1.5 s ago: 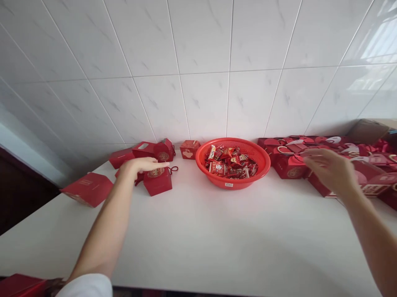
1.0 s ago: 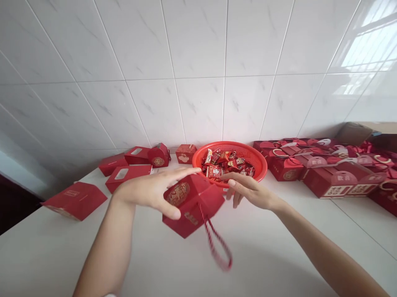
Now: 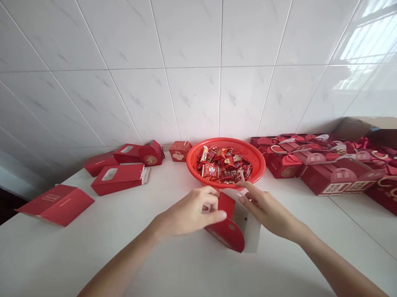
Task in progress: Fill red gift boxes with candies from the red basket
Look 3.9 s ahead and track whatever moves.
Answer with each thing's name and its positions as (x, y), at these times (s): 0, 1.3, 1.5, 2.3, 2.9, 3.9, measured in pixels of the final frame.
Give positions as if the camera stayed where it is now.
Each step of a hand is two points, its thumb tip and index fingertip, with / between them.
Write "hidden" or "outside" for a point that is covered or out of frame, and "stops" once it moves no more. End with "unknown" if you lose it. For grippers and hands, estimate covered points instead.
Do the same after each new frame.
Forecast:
red gift box with rope handle: (231, 223) (223, 233) (224, 232) (223, 231) (228, 218) (219, 220)
left hand: (228, 213)/(213, 222) (216, 227)/(211, 215) (222, 228)/(212, 209) (222, 269)/(219, 201) (234, 241)/(222, 194) (208, 172)/(215, 168)
right hand: (239, 195)/(234, 192) (241, 251)/(227, 194) (239, 242)/(229, 191) (233, 218)/(229, 205) (237, 211)/(238, 197) (224, 155)/(223, 158)

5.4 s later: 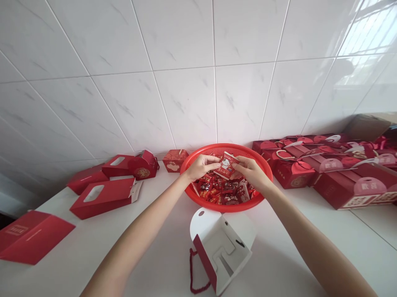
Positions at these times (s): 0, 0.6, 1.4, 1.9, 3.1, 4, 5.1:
bunch of red wrapped candies: (227, 165) (227, 165) (224, 164) (226, 165) (230, 166) (224, 167) (239, 168)
left hand: (225, 167)/(224, 167) (218, 168)/(222, 169) (226, 166)/(211, 171) (226, 168)/(212, 173) (199, 184)/(209, 180) (222, 171)/(223, 171) (206, 184)/(210, 184)
right hand: (229, 163)/(232, 166) (229, 163)/(232, 166) (226, 168)/(232, 173) (226, 169)/(237, 174) (233, 168)/(241, 172) (227, 164)/(233, 168) (235, 164)/(237, 162)

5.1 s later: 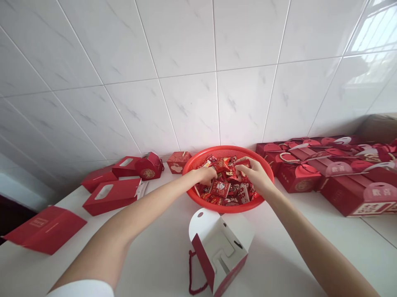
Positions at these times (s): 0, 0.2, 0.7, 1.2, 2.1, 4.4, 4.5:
left hand: (208, 186)/(212, 186) (216, 184)/(215, 185) (219, 182)/(217, 180) (223, 175)/(221, 175) (228, 157)/(234, 160) unknown

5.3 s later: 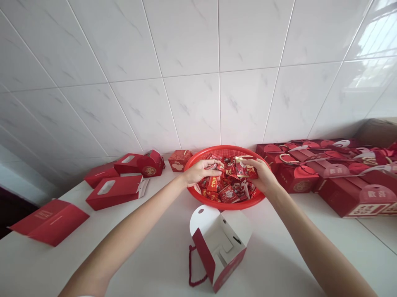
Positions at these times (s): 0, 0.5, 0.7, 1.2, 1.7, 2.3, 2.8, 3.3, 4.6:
bunch of red wrapped candies: (246, 168) (236, 173) (234, 179) (233, 177) (243, 170) (247, 172) (247, 170) (248, 170) (234, 179)
left hand: (225, 175)/(224, 168) (224, 176)/(224, 176) (219, 168)/(223, 174) (225, 161)/(232, 160) (217, 170)/(226, 162) (220, 180)/(226, 181) (234, 183)/(231, 183) (227, 177)/(217, 179) (215, 174)/(213, 181)
right hand: (240, 161)/(239, 159) (230, 177)/(228, 174) (226, 183)/(226, 182) (226, 162)/(227, 170) (236, 160)/(242, 162) (242, 162)/(247, 163) (243, 162)/(247, 163) (241, 160)/(241, 159) (227, 179)/(227, 183)

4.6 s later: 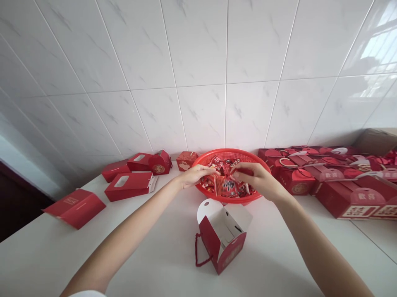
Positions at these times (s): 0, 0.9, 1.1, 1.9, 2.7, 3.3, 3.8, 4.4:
red gift box with rope handle: (222, 236) (222, 236) (222, 236) (220, 253) (232, 242) (232, 239) (229, 246) (225, 250)
bunch of red wrapped candies: (236, 172) (222, 239) (222, 239) (222, 239) (222, 239) (222, 239) (222, 239) hidden
left hand: (220, 171)/(218, 178) (226, 173)/(226, 181) (228, 174)/(226, 177) (200, 272)/(216, 239) (200, 254)/(219, 231) (222, 247)/(230, 218) (218, 235)/(221, 224) (229, 232)/(237, 217)
right hand: (231, 174)/(230, 178) (220, 196)/(222, 201) (220, 183)/(222, 190) (210, 217)/(216, 223) (252, 236)/(247, 214) (250, 217)/(245, 206) (250, 238)/(238, 214) (234, 244)/(234, 224)

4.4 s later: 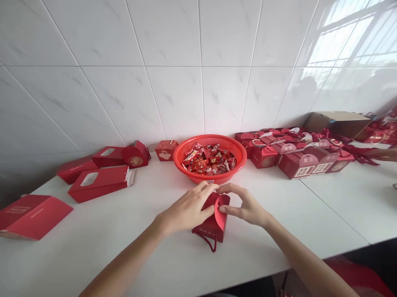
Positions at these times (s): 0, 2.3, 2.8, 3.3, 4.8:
red gift box with rope handle: (212, 218) (276, 168) stops
red gift box with white character panel: (32, 216) (32, 216) (86, 193) (118, 178) (215, 202)
long red box with window: (100, 182) (100, 182) (100, 182) (151, 165) (148, 168)
left hand: (214, 202)/(220, 191) (141, 147)/(137, 146) unknown
right hand: (219, 209)/(218, 196) (283, 164)/(278, 152) (257, 175)/(252, 165) (253, 182)/(248, 174) (217, 184)/(224, 191)

